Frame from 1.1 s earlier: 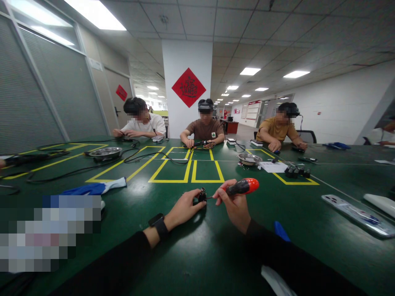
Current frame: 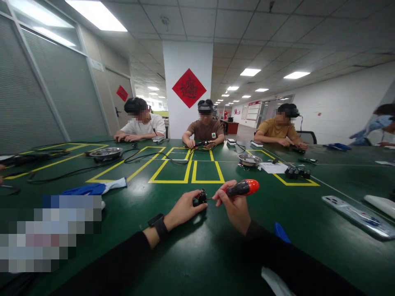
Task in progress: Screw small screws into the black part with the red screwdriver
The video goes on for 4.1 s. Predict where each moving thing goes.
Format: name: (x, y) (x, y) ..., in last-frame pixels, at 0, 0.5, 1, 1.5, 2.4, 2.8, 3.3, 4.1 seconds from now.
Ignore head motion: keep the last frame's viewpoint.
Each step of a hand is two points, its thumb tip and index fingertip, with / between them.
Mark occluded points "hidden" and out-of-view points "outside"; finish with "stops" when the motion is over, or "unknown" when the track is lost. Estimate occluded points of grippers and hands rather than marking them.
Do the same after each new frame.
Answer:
red and black screwdriver: (239, 189) (238, 189) (237, 185) (238, 185) (239, 184) (239, 190) (238, 185) (249, 178)
left hand: (207, 205)/(206, 200) (206, 204)/(206, 201) (207, 204)/(206, 199) (206, 203)/(206, 199) (206, 203)/(206, 199) (206, 203)/(206, 200) (206, 203)/(206, 200) (206, 207)/(205, 186)
right hand: (220, 191)/(223, 190) (220, 192)/(223, 189) (221, 189)/(223, 187) (222, 188)/(223, 185) (225, 187)/(225, 184) (218, 191)/(226, 188) (220, 190)/(224, 185) (241, 179)/(236, 180)

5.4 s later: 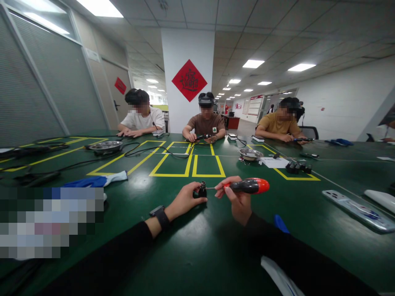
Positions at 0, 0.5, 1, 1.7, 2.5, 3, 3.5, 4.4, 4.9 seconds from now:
red and black screwdriver: (244, 186) (238, 193) (239, 191) (239, 187) (249, 174) (241, 175) (236, 176) (234, 175) (233, 176)
black part with metal tip: (201, 192) (201, 190) (201, 190) (201, 190) (166, 163) (150, 167) (148, 169) (153, 165) (157, 161)
left hand: (207, 200)/(205, 190) (208, 198)/(206, 191) (207, 196)/(206, 191) (208, 196)/(207, 191) (169, 163)/(171, 164) (150, 171)/(151, 166) (147, 171)/(151, 166) (151, 166)/(157, 164) (159, 162)/(160, 160)
right hand: (227, 187)/(226, 184) (220, 196)/(218, 192) (221, 194)/(219, 191) (222, 191)/(221, 187) (239, 174)/(236, 174) (231, 175)/(228, 177) (229, 176)/(226, 178) stops

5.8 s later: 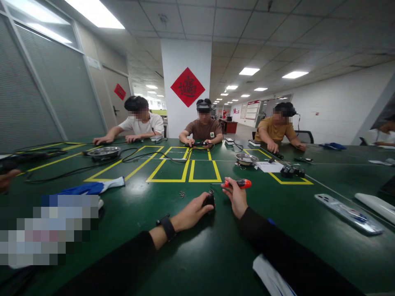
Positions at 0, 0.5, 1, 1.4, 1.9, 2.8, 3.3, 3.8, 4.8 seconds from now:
red and black screwdriver: (236, 184) (230, 183) (228, 184) (229, 184) (228, 184) (226, 184) (227, 184) (225, 182) (224, 184)
left hand: (213, 205)/(215, 202) (181, 178)/(183, 173) (161, 177)/(163, 177) (150, 181)/(145, 175) (156, 174)/(152, 170) (154, 179)/(156, 177) (150, 169)/(153, 174) (153, 168)/(158, 173) (149, 168)/(153, 177)
right hand: (229, 179)/(228, 180) (223, 181)/(223, 183) (221, 181)/(220, 184) (222, 182)/(221, 184) (220, 181)/(219, 185) (220, 181)/(219, 186) (222, 181)/(221, 186) (219, 180)/(218, 184) (218, 184)/(218, 182)

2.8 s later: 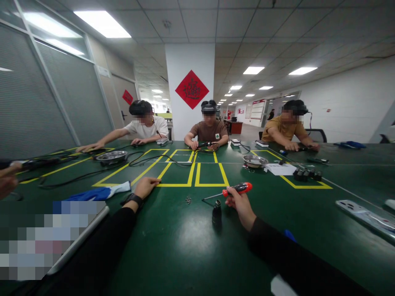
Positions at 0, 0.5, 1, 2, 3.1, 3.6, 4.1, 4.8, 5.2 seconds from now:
red and black screwdriver: (235, 190) (236, 190) (233, 187) (232, 190) (228, 190) stops
left hand: (159, 183)/(161, 182) (155, 174)/(158, 178) (158, 173)/(163, 178) (154, 173)/(158, 181) (162, 172)/(166, 176) (155, 170)/(161, 177) (164, 180)/(164, 177) (160, 176)/(162, 175) (155, 172)/(160, 183)

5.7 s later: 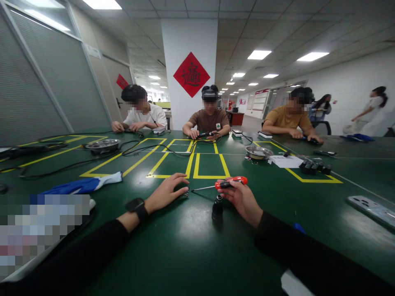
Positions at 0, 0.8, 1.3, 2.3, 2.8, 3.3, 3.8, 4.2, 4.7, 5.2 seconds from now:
red and black screwdriver: (228, 183) (232, 182) (237, 191) (225, 199) (218, 204) stops
black part with metal tip: (217, 208) (217, 208) (217, 208) (217, 208) (217, 208) (217, 208) (218, 209) (210, 202) (208, 200) (208, 199)
left hand: (186, 188)/(188, 184) (190, 189)/(191, 186) (186, 180)/(188, 179) (217, 195)/(215, 195) (217, 190)/(217, 193) (217, 189)/(217, 194) (223, 221)/(225, 198) (216, 214)/(215, 200) (215, 211)/(209, 204) (212, 210)/(210, 202)
right hand: (230, 181)/(227, 181) (234, 180)/(229, 179) (226, 196)/(225, 185) (217, 196)/(217, 195) (217, 194)/(219, 193) (218, 194)/(218, 194) (224, 193)/(224, 193) (222, 199)/(221, 199) (216, 208)/(216, 210) (216, 208)/(217, 209)

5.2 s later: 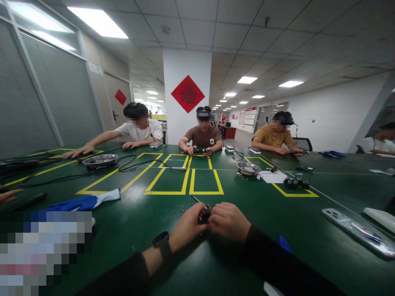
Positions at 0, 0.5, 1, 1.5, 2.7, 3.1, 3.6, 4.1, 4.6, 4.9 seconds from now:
red and black screwdriver: (210, 210) (210, 210) (210, 210) (210, 210) (241, 197) (244, 205) (237, 211) (239, 211) (235, 205) (235, 199)
left hand: (208, 225)/(206, 218) (210, 227)/(206, 220) (213, 228)/(205, 220) (213, 228)/(206, 218) (214, 230)/(211, 214) (213, 226)/(215, 215) (212, 225)/(213, 219) stops
right hand: (211, 223)/(212, 224) (210, 224)/(212, 225) (210, 225)/(212, 225) (213, 218)/(212, 211) (237, 189)/(236, 189) (229, 197)/(225, 193) (224, 213)/(219, 209) (224, 211)/(220, 207) (223, 208)/(223, 198) (228, 202)/(226, 192)

